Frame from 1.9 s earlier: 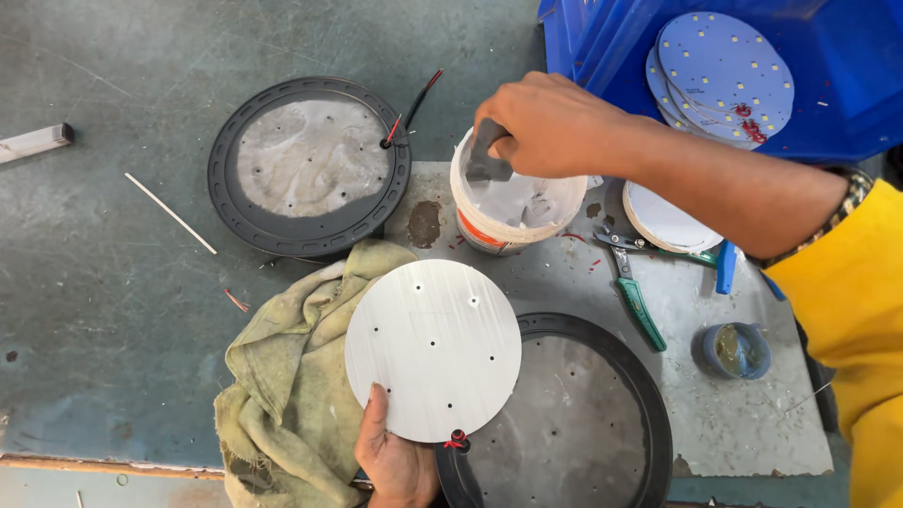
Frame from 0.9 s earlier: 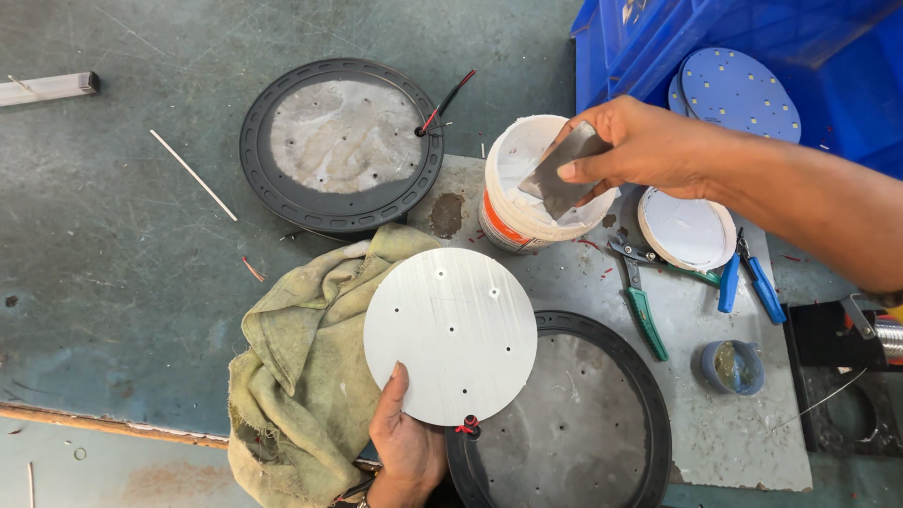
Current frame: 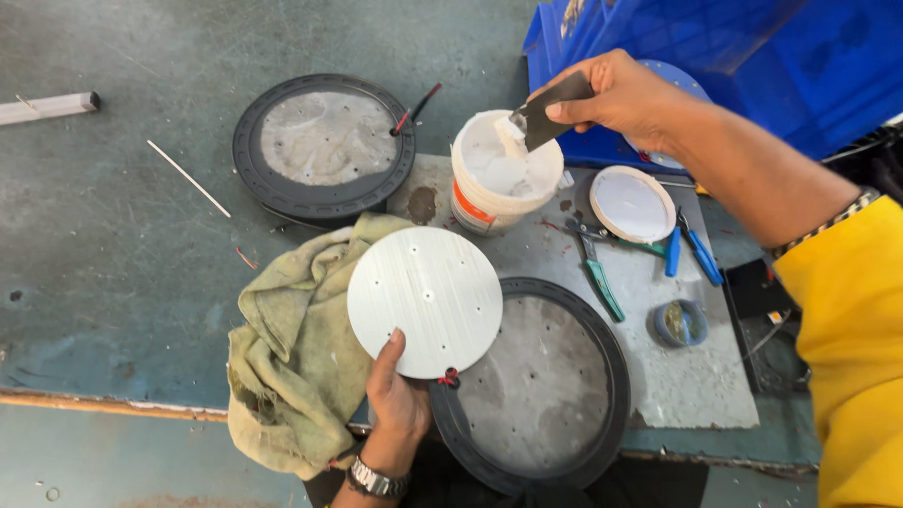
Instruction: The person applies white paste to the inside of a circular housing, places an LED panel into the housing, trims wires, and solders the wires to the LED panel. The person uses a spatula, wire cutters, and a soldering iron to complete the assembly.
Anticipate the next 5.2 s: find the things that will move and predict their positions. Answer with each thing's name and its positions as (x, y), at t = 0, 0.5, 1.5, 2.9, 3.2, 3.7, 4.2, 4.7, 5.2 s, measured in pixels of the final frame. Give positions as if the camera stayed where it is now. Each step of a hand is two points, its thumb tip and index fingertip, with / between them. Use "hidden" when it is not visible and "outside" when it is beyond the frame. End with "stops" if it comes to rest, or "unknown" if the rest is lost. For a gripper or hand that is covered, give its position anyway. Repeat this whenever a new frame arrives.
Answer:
flat metal spatula: (550, 111) (554, 193) (561, 356) (571, 298) (557, 284) (608, 265) (519, 307) (549, 371) (539, 282)
round LED panel with aluminium back: (425, 302) (429, 284) (396, 261) (364, 257) (370, 265) (389, 265) (390, 265) (394, 264) (400, 261)
left hand: (394, 335)/(401, 310) (425, 325)/(422, 293) (377, 293)/(401, 271) (334, 264)/(346, 235) (345, 284)/(356, 255) (369, 309)/(386, 280) (371, 308)/(389, 276) (375, 304)/(393, 274) (382, 303)/(398, 274)

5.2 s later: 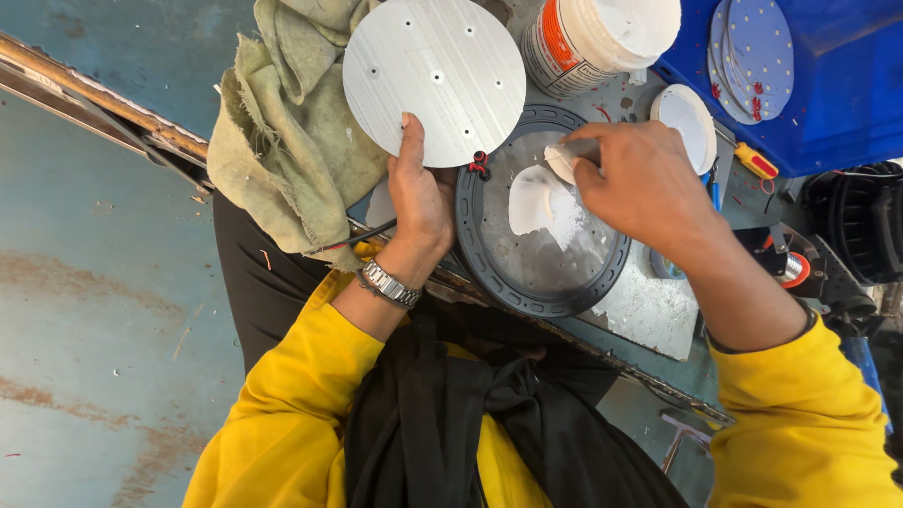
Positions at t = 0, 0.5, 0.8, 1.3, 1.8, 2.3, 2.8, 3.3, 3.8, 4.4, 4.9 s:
flat metal spatula: (576, 158) (533, 177) (524, 227) (547, 267) (564, 204) (567, 279) (547, 204) (569, 193) (596, 216) (578, 289) (552, 319)
round LED panel with aluminium back: (435, 80) (436, 82) (434, 80) (420, 77) (406, 79) (413, 84) (423, 98) (417, 107) (407, 102) (405, 90) (408, 89)
left hand: (403, 115)/(421, 99) (406, 114)/(423, 100) (402, 113)/(420, 99) (386, 112)/(412, 102) (368, 112)/(390, 94) (374, 120)/(397, 103) (385, 141)/(403, 124) (380, 152)/(404, 134) (371, 148)/(394, 129) (372, 135)/(396, 116) (375, 134)/(404, 116)
right hand: (579, 162)/(571, 143) (536, 186)/(525, 168) (541, 242)/(509, 212) (589, 285)/(542, 273) (591, 208)/(547, 200) (613, 288)/(556, 276) (574, 216)/(530, 215) (603, 201)/(555, 203) (636, 228)/(582, 218) (583, 300)/(570, 264) (561, 319)/(551, 288)

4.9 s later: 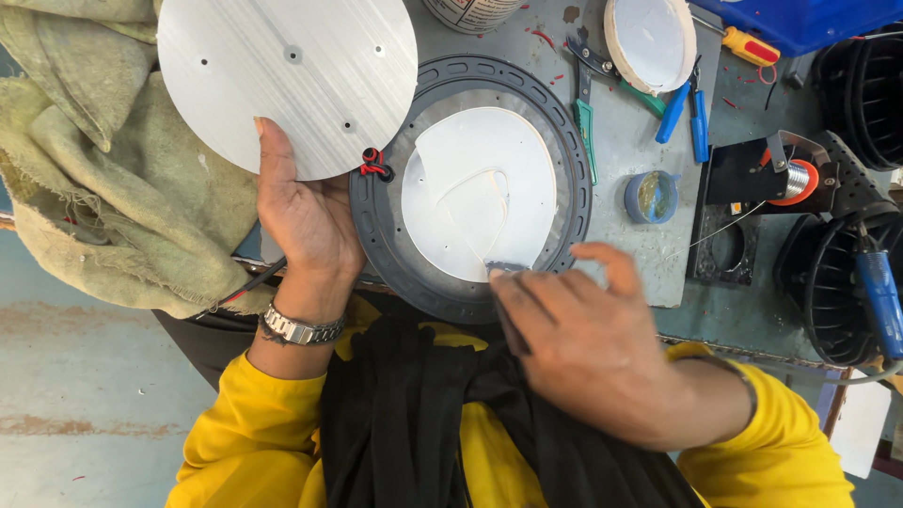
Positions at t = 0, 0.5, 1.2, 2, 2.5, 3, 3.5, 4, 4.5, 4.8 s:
flat metal spatula: (509, 303) (547, 147) (532, 257) (525, 178) (549, 139) (469, 140) (478, 229) (545, 249) (502, 229) (530, 261)
round LED panel with aluminium back: (288, 56) (293, 48) (294, 48) (309, 36) (315, 39) (335, 45) (332, 44) (319, 46) stops
left hand: (258, 127)/(300, 90) (262, 117)/(295, 79) (265, 118)/(305, 78) (285, 97)/(311, 58) (292, 100)/(313, 61) (318, 104)/(348, 63) (315, 105)/(341, 66) (298, 111)/(321, 69) stops
right hand: (521, 301)/(503, 269) (555, 154)/(521, 137) (540, 275)/(522, 231) (547, 192)/(502, 168) (560, 154)/(549, 130) (488, 146)/(471, 117) (525, 255)/(459, 219) (584, 255)/(530, 238) (532, 247)/(488, 216) (571, 264)/(510, 246)

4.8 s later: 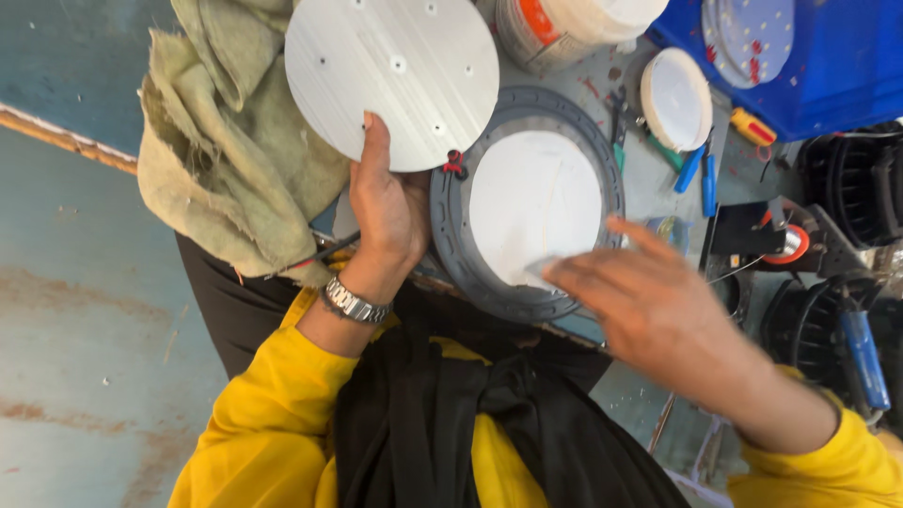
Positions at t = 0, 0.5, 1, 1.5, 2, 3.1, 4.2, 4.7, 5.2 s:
flat metal spatula: (560, 279) (556, 164) (589, 177) (599, 245) (586, 162) (571, 195) (557, 282) (525, 223) (531, 191)
left hand: (365, 119)/(383, 90) (369, 130)/(389, 103) (359, 134)/(377, 109) (356, 128)/(376, 107) (358, 116)/(379, 91) (369, 102)/(387, 71) (375, 108)/(394, 80) stops
right hand: (596, 287)/(545, 262) (584, 165)/(541, 175) (624, 182)/(579, 181) (618, 258)/(586, 232) (616, 174)/(572, 162) (584, 209)/(563, 191) (586, 296)/(554, 266) (543, 244)/(514, 210) (549, 204)/(522, 182)

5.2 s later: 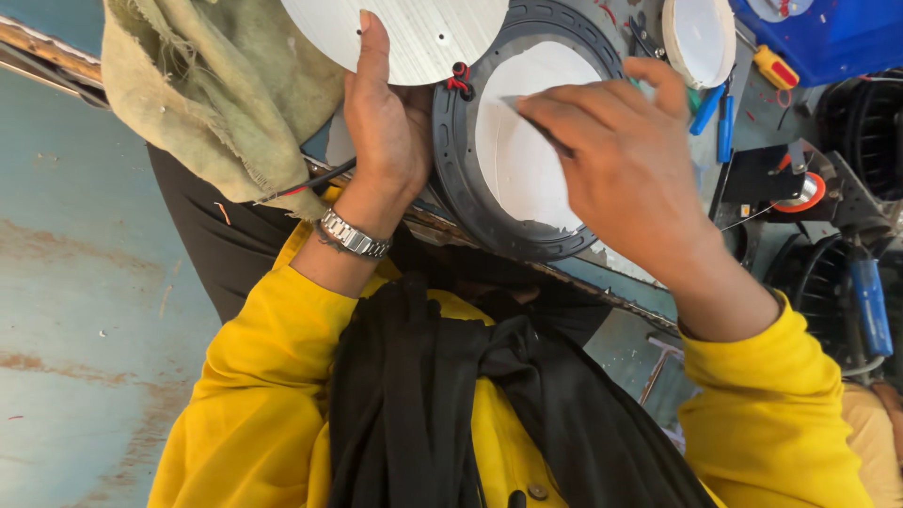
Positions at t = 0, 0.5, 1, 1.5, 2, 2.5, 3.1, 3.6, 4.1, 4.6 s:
flat metal spatula: (540, 126) (551, 225) (588, 215) (632, 116) (650, 96) (731, 125) (728, 162) (693, 171) (656, 140) (704, 136)
round LED panel with aluminium back: (395, 7) (386, 4) outside outside outside (554, 131) (524, 137) (516, 131) (517, 137) (516, 141)
left hand: (364, 31)/(391, 0) (350, 28)/outside (318, 24)/outside (307, 18)/outside (249, 39)/outside (553, 231)/(619, 152) (553, 248)/(577, 164) (556, 252)/(550, 153) (485, 253)/(470, 170) (489, 259)/(471, 175)
right hand: (560, 141)/(532, 114) (579, 243)/(532, 223) (633, 218)/(577, 218) (649, 137)/(642, 105) (660, 111)/(650, 81) (739, 141)/(744, 119) (731, 178)/(740, 156) (708, 186)/(702, 170) (706, 170)/(682, 122) (688, 167)/(664, 155)

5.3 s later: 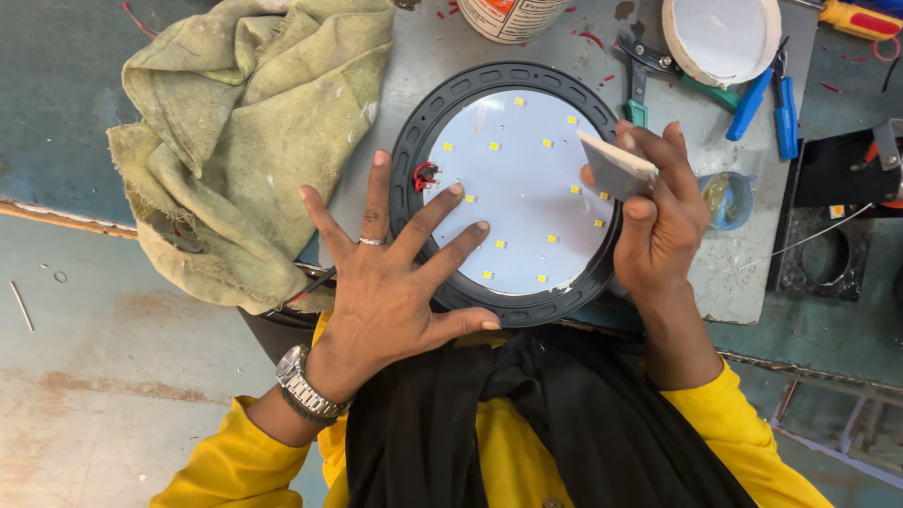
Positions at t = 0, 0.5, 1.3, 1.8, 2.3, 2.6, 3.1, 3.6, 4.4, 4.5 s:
flat metal spatula: (618, 167) (614, 186) (579, 151) (576, 162) (562, 211) (556, 214) (560, 222) (690, 167) (685, 153) (654, 157)
left hand: (502, 325)/(480, 230) (508, 344)/(489, 238) (516, 324)/(488, 225) (520, 330)/(488, 226) (512, 312)/(470, 221) (507, 306)/(466, 221) stops
right hand: (634, 199)/(600, 158) (626, 216)/(616, 164) (600, 178)/(590, 131) (591, 186)/(589, 140) (578, 228)/(574, 184) (574, 235)/(570, 191) (581, 242)/(575, 195) (701, 219)/(673, 144) (693, 199)/(666, 149) (672, 192)/(628, 179)

